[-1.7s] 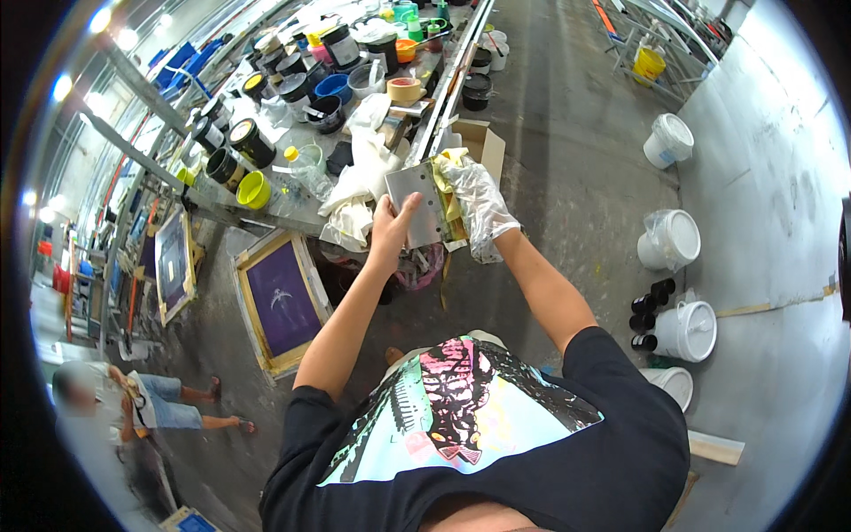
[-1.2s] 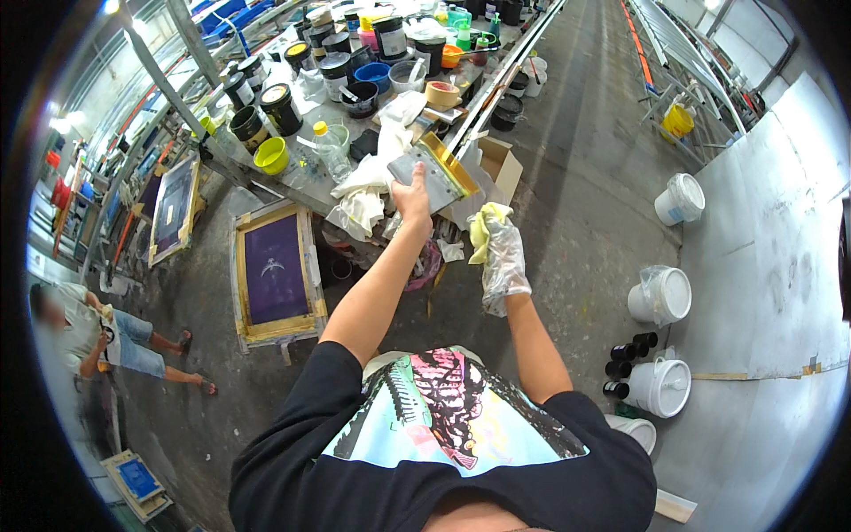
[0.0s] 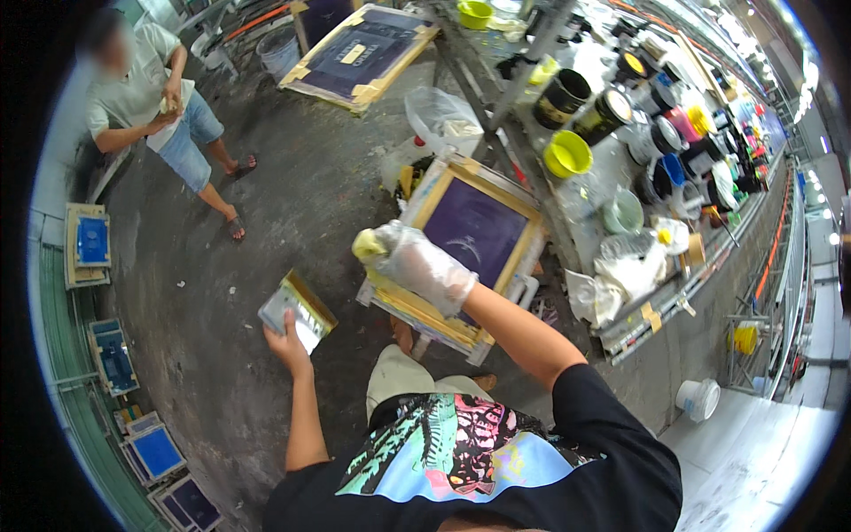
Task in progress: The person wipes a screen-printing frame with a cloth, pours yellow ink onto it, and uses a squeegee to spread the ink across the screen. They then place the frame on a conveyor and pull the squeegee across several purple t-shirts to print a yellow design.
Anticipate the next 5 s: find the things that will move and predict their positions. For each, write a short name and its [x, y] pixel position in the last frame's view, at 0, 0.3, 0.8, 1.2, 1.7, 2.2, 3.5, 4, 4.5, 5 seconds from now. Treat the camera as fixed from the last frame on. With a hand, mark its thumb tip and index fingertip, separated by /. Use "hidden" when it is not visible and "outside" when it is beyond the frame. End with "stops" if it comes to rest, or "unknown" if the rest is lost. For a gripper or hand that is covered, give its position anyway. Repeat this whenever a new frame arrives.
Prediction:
metal squeegee with yellow blade: [298, 313] [290, 344] [307, 278] [445, 252] [583, 285] [612, 328] [631, 335] stops
yellow-stained rag: [368, 245] [339, 193] hidden hidden hidden hidden hidden hidden hidden hidden
white plastic-covered glove: [423, 266] [381, 188] [536, 281] [648, 422] [556, 512] [558, 495] [596, 409] [594, 318] [688, 282] [689, 295]
white cloth: [636, 270] [636, 270] [636, 270] [636, 270] [636, 270] [636, 270] [636, 270] [636, 270] [636, 270] [655, 265]
left hand: [292, 311]/[284, 310] [274, 340]/[268, 342] [295, 269]/[292, 273] [428, 241]/[432, 242] [576, 271]/[574, 271] [624, 314]/[610, 312] [592, 375]/[611, 359] [562, 320]/[579, 309] [469, 363]/[477, 353] [429, 403]/[434, 394]
right hand: [376, 256]/[376, 245] [341, 192]/[341, 184] [502, 252]/[511, 236] [679, 402]/[664, 387] [567, 494]/[551, 500] [553, 479]/[553, 480] [652, 386]/[609, 372] [690, 397]/[668, 380] [679, 297]/[682, 296] [670, 236]/[671, 233]

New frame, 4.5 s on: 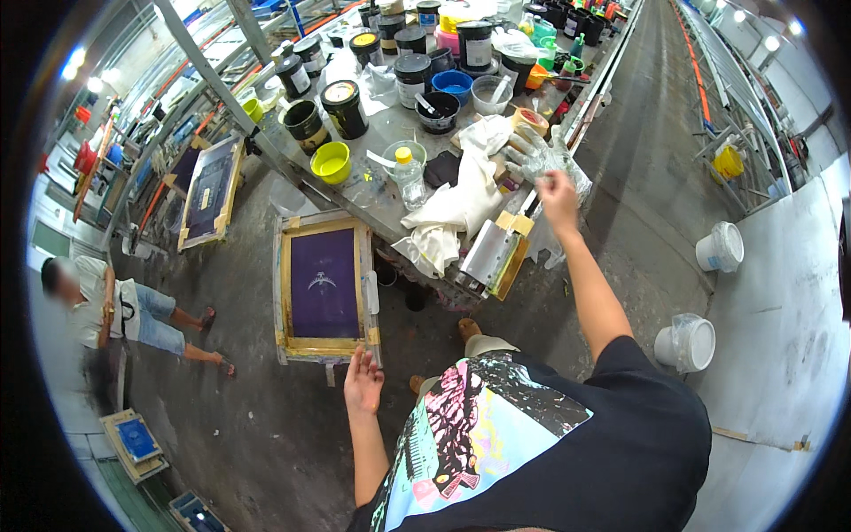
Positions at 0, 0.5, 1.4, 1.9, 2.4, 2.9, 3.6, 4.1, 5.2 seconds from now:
white cloth: [463, 194] [479, 174] [462, 175] [463, 178] [344, 256] [323, 332] [332, 269] [337, 281] [350, 246]
purple printing screen with arched design: [324, 285] [324, 285] [324, 285] [324, 285] [324, 285] [324, 285] [360, 278] [356, 277] [350, 277]
left hand: [353, 359]/[359, 349] [349, 406]/[352, 397] [321, 453]/[324, 448] [306, 420]/[310, 417] [346, 290]/[353, 267] [300, 331]/[295, 318] [291, 342]/[302, 340] stops
right hand: [539, 181]/[546, 177] [479, 138]/[485, 133] [471, 154]/[477, 153] [475, 156]/[478, 155] [381, 229]/[378, 195] [325, 322]/[333, 316] [326, 287]/[325, 269] [326, 295]/[322, 277] [343, 259]/[340, 240]

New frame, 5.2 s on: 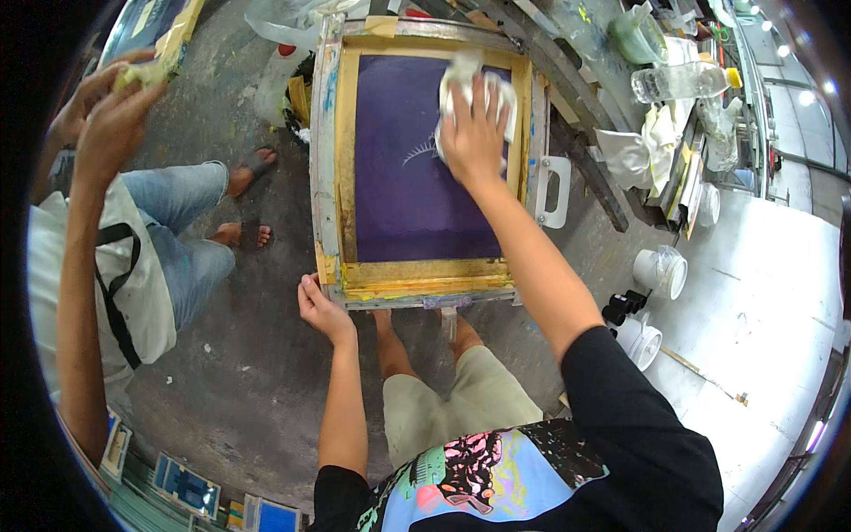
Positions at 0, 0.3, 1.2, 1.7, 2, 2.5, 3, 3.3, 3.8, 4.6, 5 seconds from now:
white cloth: [477, 106] [424, 203] [546, 278] [535, 231] [525, 193] [497, 112] [499, 111] [464, 234] [543, 273] [694, 141] [677, 100]
purple printing screen with arched design: [429, 157] [427, 161] [424, 170] [414, 168] [422, 167] [431, 172] [429, 168] [431, 159] stops
left hand: [303, 280]/[321, 277] [301, 283]/[318, 282] [285, 302]/[309, 292] [282, 304]/[304, 295] [283, 302]/[304, 293] [291, 281]/[311, 276] [309, 265]/[325, 265] [310, 267]/[328, 259] [295, 259]/[303, 248] [271, 375]/[285, 368] [288, 402]/[301, 397]
right hand: [442, 126]/[444, 90] [431, 221]/[403, 197] [553, 248]/[537, 248] [507, 212]/[492, 213] [531, 201]/[517, 199] [475, 127]/[466, 107] [511, 137]/[495, 130] [451, 255]/[438, 249] [557, 263]/[541, 251] [713, 132]/[720, 117] [698, 102]/[704, 94]

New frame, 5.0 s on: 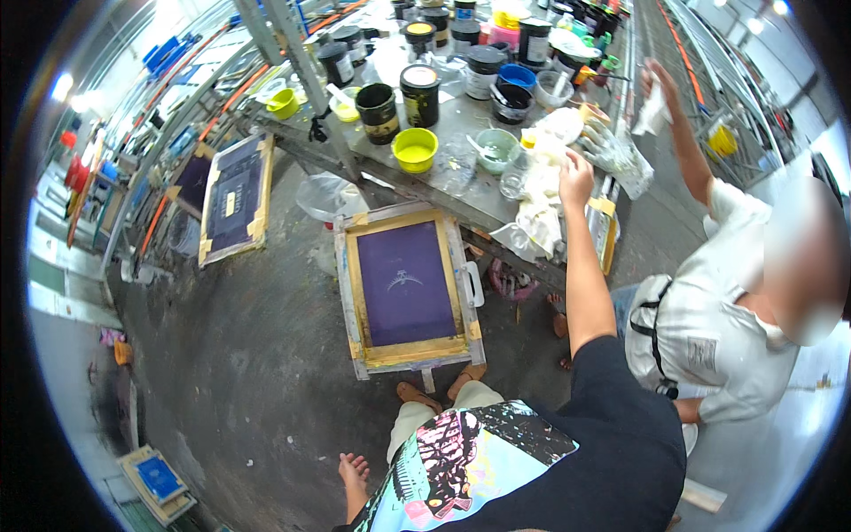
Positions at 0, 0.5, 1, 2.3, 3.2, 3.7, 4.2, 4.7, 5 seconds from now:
clear cup of yellow ink: [347, 105] [347, 105] [347, 105] [286, 170] [395, 387] [427, 386] [403, 345] [395, 319] [421, 304]
white plastic spatula: [338, 94] [338, 94] [338, 94] [274, 161] [353, 410] [446, 419] [379, 363] [408, 327] [434, 307]
left hand: [340, 449]/[352, 451] [310, 394]/[313, 395] [304, 203]/[306, 203] [299, 192]/[284, 177] [427, 398]/[398, 354] [438, 400]/[400, 355] [416, 362]/[379, 318] [419, 341]/[380, 304] [439, 327]/[403, 291]
right hand: [568, 166]/[571, 155] [399, 144]/[405, 121] [314, 50]/[325, 46] [317, 58]/[333, 45] [368, 402]/[372, 384] [468, 404]/[467, 391] [424, 356]/[410, 345] [422, 304]/[418, 299] [439, 284]/[439, 281]

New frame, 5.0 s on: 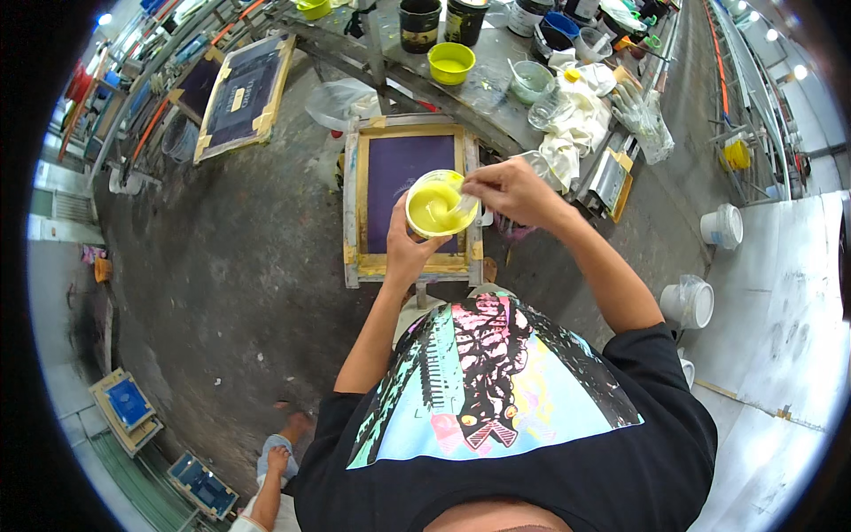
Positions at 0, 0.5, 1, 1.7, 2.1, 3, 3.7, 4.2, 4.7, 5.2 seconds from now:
clear cup of yellow ink: [441, 203] [430, 200] [374, 212] [391, 208] [398, 200] [406, 170] [379, 214] [362, 240] stops
white plastic spatula: [464, 202] [442, 162] [374, 178] [392, 176] [403, 164] [414, 133] [375, 203] [364, 235] [375, 223] [394, 238]
clear plastic bottle with yellow cap: [551, 101] [559, 102] [474, 142] [435, 166] [448, 157] [537, 101] stops
left hand: [452, 234]/[420, 191] [434, 239]/[401, 204] [406, 235]/[367, 208] [422, 231]/[380, 195] [426, 225]/[385, 188] [427, 204]/[387, 167] [409, 241]/[373, 202] [391, 257]/[364, 222] [396, 257]/[370, 222] [400, 256]/[374, 220]
right hand: [468, 183]/[466, 182] [546, 102]/[586, 95] [489, 170]/[481, 122] [475, 177]/[462, 141] [486, 174]/[462, 132] [526, 101]/[548, 90] [403, 190]/[399, 181] [406, 208]/[406, 207] [421, 199]/[418, 197] [429, 205]/[427, 205]

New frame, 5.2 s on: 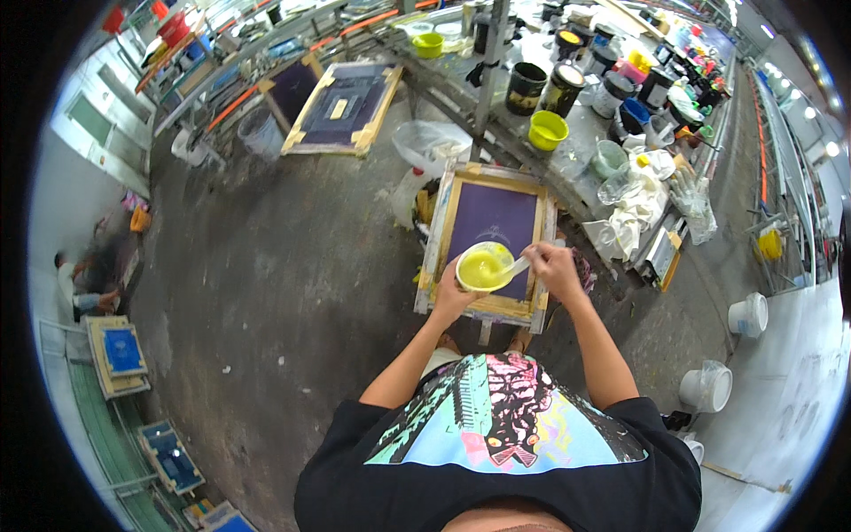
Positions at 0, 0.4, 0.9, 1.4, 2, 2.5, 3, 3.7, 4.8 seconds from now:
white plastic spatula: [515, 267] [515, 265] [507, 254] [522, 253] [512, 257] [520, 251] [514, 262] [526, 255] [501, 263]
right hand: [528, 251]/[525, 252] [521, 251]/[519, 250] [521, 245]/[519, 245] [532, 243]/[530, 242] [524, 250]/[523, 247] [529, 241]/[528, 239] [526, 246]/[523, 248] [537, 249]/[535, 243] [510, 270]/[504, 262]

